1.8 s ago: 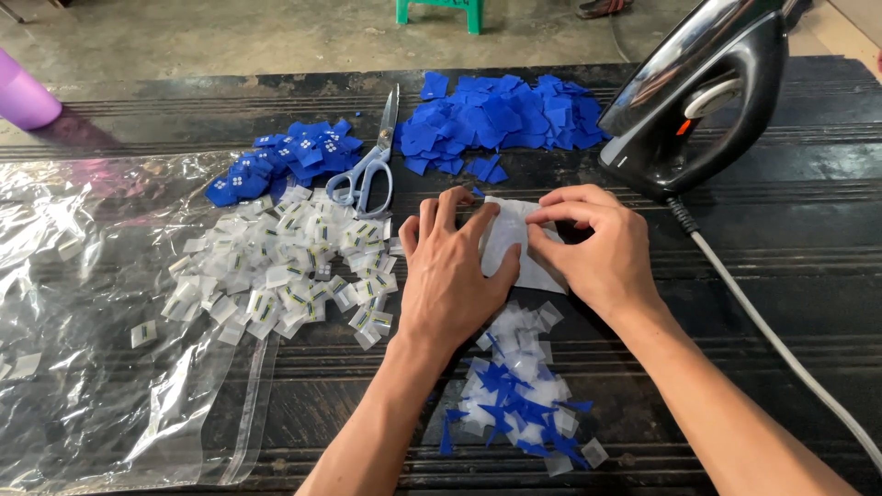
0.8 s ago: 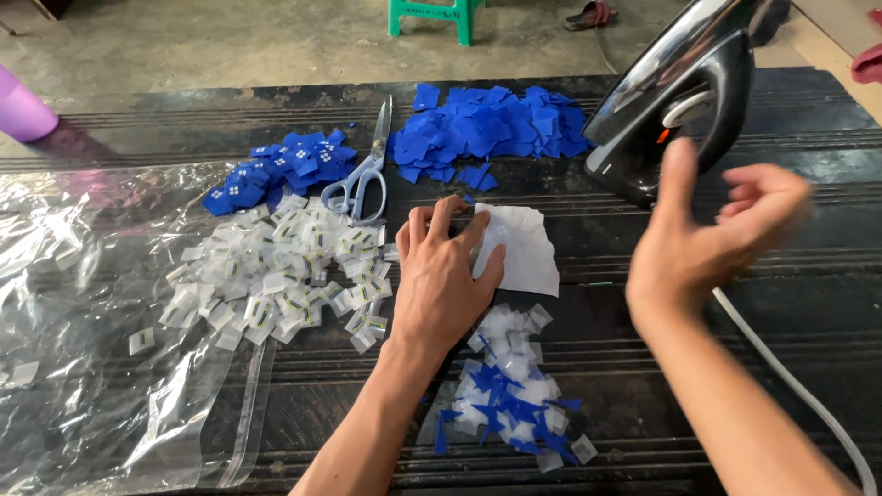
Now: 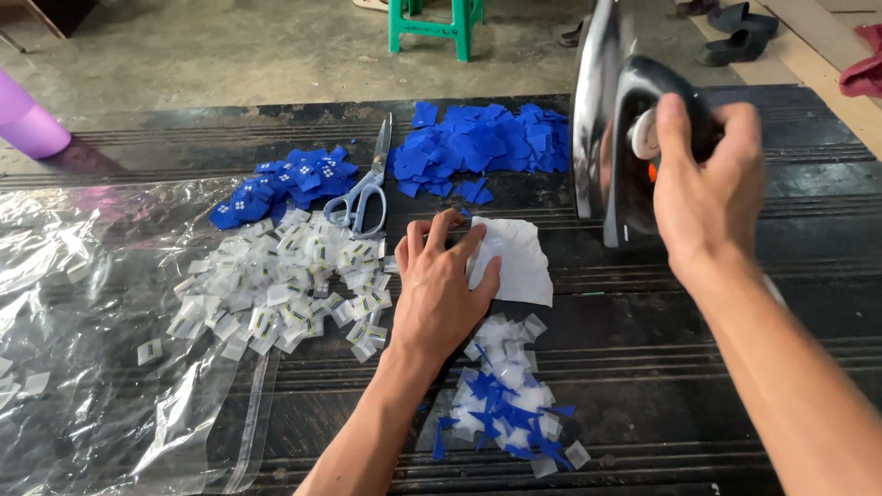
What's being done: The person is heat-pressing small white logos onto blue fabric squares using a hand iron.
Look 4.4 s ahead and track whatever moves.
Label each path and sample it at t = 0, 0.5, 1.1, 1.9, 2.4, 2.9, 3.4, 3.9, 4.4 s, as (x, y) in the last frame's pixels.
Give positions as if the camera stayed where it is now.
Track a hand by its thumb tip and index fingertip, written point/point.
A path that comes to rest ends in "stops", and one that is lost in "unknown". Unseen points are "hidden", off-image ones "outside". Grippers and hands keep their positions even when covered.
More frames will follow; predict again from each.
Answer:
black hand iron: (638, 135) (649, 242) (631, 248) (638, 245) (642, 204) (639, 115) (650, 125) (645, 133) (645, 133)
left hand: (496, 261)/(484, 235) (504, 271)/(483, 231) (504, 271)/(485, 231) (504, 271)/(485, 230) (505, 272)/(484, 231) (503, 271)/(482, 231) (503, 272)/(482, 233) (481, 296)/(488, 250) (498, 305)/(497, 254)
right hand: (674, 103)/(689, 124) (579, 177)/(653, 207) (558, 206)/(638, 214) (564, 202)/(646, 212) (597, 136)/(646, 170) (714, 70)/(699, 121) (731, 106)/(700, 139) (723, 179)/(697, 176) (561, 210)/(547, 222)

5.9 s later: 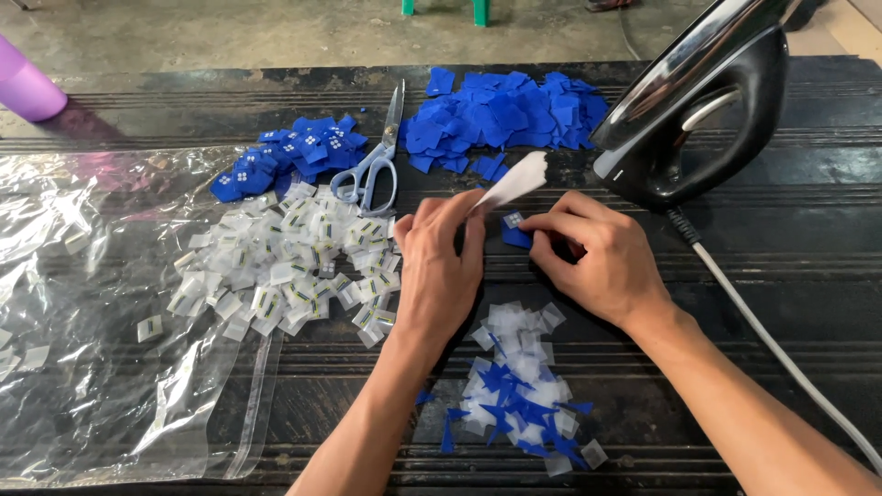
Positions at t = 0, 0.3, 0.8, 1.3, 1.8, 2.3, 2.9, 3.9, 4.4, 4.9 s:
white pressing cloth: (514, 182) (496, 198) (441, 203) (425, 193) stops
left hand: (477, 220)/(489, 204) (459, 225)/(469, 193) (409, 251)/(423, 213) (445, 218)/(406, 196) (487, 224)/(473, 205) (506, 247)/(500, 226) (510, 242)/(513, 225) (506, 240)/(491, 193) (508, 245)/(489, 179) (505, 239)/(490, 180)
right hand: (534, 231)/(525, 227) (532, 237)/(544, 242) (535, 235)/(522, 224) (534, 235)/(521, 225) (522, 229)/(520, 208) (519, 235)/(517, 208) (518, 240)/(516, 217) (523, 240)/(523, 228) (520, 240)/(522, 235) (519, 233)/(519, 229)

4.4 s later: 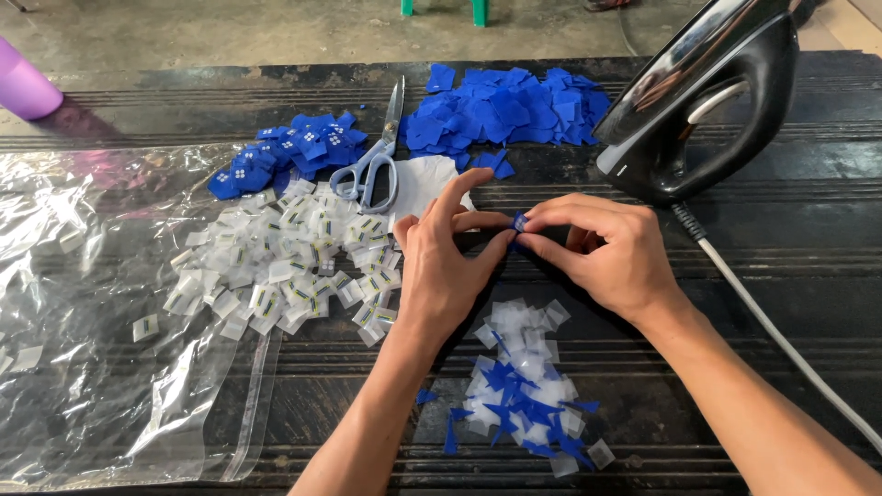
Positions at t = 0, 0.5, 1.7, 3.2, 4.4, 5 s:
bunch of translucent backing scraps: (521, 331) (521, 331) (521, 331) (526, 364) stops
left hand: (511, 240)/(491, 173) (508, 233)/(492, 174) (496, 229)/(495, 214) (491, 230)/(494, 216) (480, 224)/(491, 215) (492, 222)/(494, 204)
right hand: (524, 235)/(525, 230) (522, 228)/(523, 224) (545, 352)/(546, 327) (508, 352)/(488, 338) (523, 235)/(523, 221) (501, 229)/(512, 191)

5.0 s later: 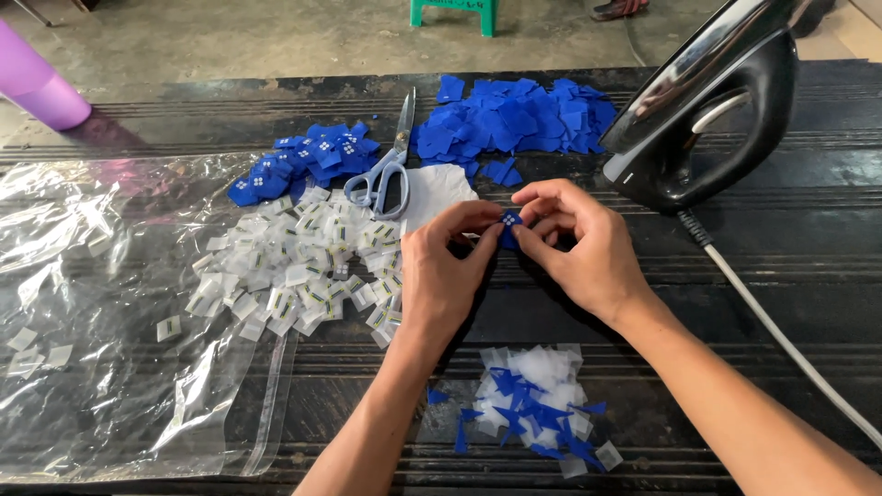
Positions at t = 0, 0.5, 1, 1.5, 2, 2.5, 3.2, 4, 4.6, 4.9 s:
blue fabric square with white logo: (510, 229) (515, 219) (430, 169) (349, 141) stops
plain blue fabric square: (503, 174) (503, 174) (503, 174) (503, 174) (503, 174) (498, 172) (511, 209) (526, 210) (527, 219) (528, 220)
left hand: (501, 228)/(502, 211) (505, 226)/(502, 209) (414, 174)/(415, 161) (363, 138)/(358, 121) (395, 174)/(403, 134) (489, 224)/(501, 188) (482, 230)/(497, 213) (500, 242)/(520, 227) (504, 242)/(517, 233) (502, 242)/(514, 235)
right hand: (509, 234)/(519, 198) (522, 223)/(528, 189) (528, 213)/(527, 190) (531, 222)/(523, 199) (528, 221)/(519, 207) (504, 226)/(508, 193) (525, 222)/(515, 201) (539, 229)/(532, 230) (551, 232)/(545, 226) (534, 231)/(533, 202)

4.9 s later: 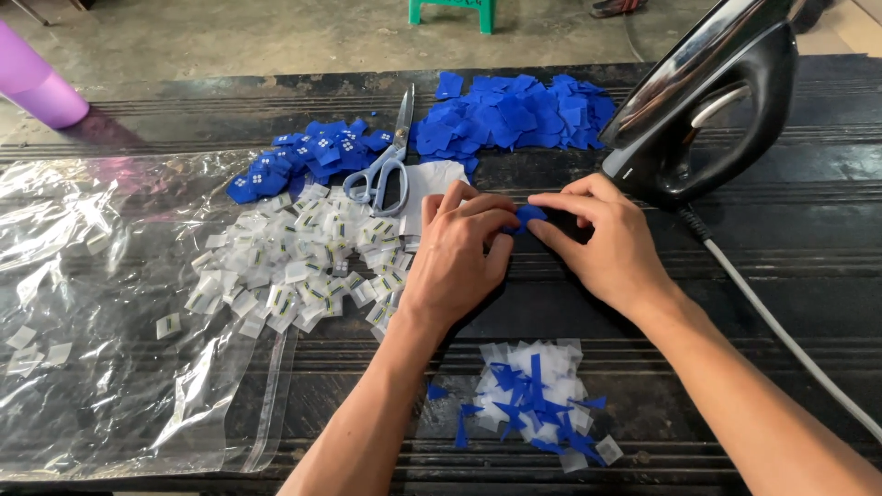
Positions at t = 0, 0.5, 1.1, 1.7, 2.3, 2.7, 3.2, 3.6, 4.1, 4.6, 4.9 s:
plain blue fabric square: (528, 216) (517, 216) (506, 210) (358, 173) (332, 183) (357, 155) (434, 165) (459, 169) (455, 156) (461, 157) (465, 151)
scissors with light blue handles: (393, 153) (393, 153) (393, 153) (393, 153) (386, 144) (414, 139) (514, 194) (524, 222) (531, 224) stops
left hand: (502, 238)/(514, 232) (511, 221)/(518, 184) (506, 208)/(507, 189) (349, 175)/(341, 160) (327, 186)/(309, 176) (357, 148)/(339, 143) (442, 167)/(422, 157) (467, 173)/(455, 169) (463, 154)/(446, 149) (472, 153)/(450, 154) (475, 148)/(452, 151)
right hand: (534, 227)/(533, 199) (520, 229)/(525, 206) (520, 208)/(521, 203) (386, 187)/(384, 171) (369, 171)/(417, 149) (422, 126)/(416, 155) (504, 236)/(504, 231) (508, 258)/(514, 276) (520, 258)/(521, 276) (517, 251)/(526, 280) (527, 248)/(532, 277)

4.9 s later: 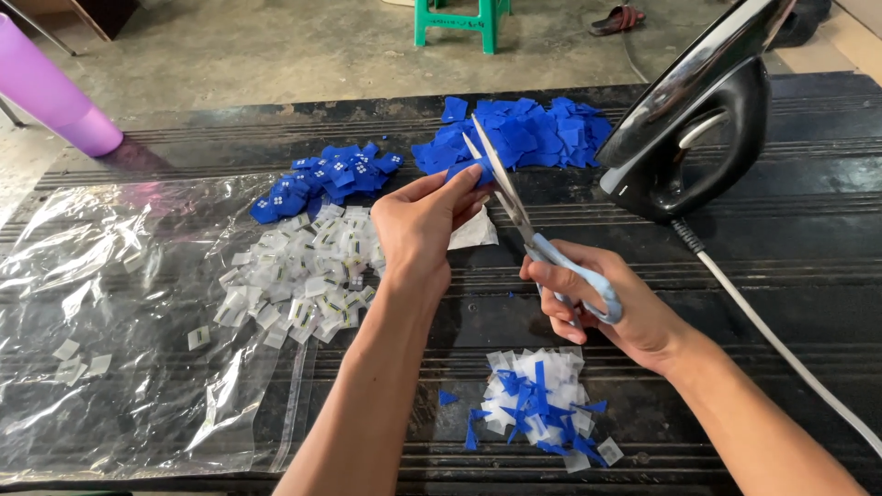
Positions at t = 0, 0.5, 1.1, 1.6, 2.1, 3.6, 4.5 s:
plain blue fabric square: (471, 172) (471, 175) (473, 173) (472, 175) (469, 178) (368, 237) (372, 232)
scissors with light blue handles: (531, 236) (530, 237) (531, 237) (531, 242) (529, 246) (385, 167) (391, 179)
left hand: (480, 170)/(458, 172) (482, 169)/(458, 173) (486, 168)/(459, 173) (487, 169)/(460, 172) (483, 172)/(456, 173) (363, 234)/(362, 224) (360, 232)/(363, 220)
right hand: (529, 261)/(535, 287) (531, 261)/(536, 287) (527, 262)/(533, 288) (526, 264)/(538, 295) (525, 271)/(539, 301) (373, 197)/(408, 179) (378, 217)/(409, 206)

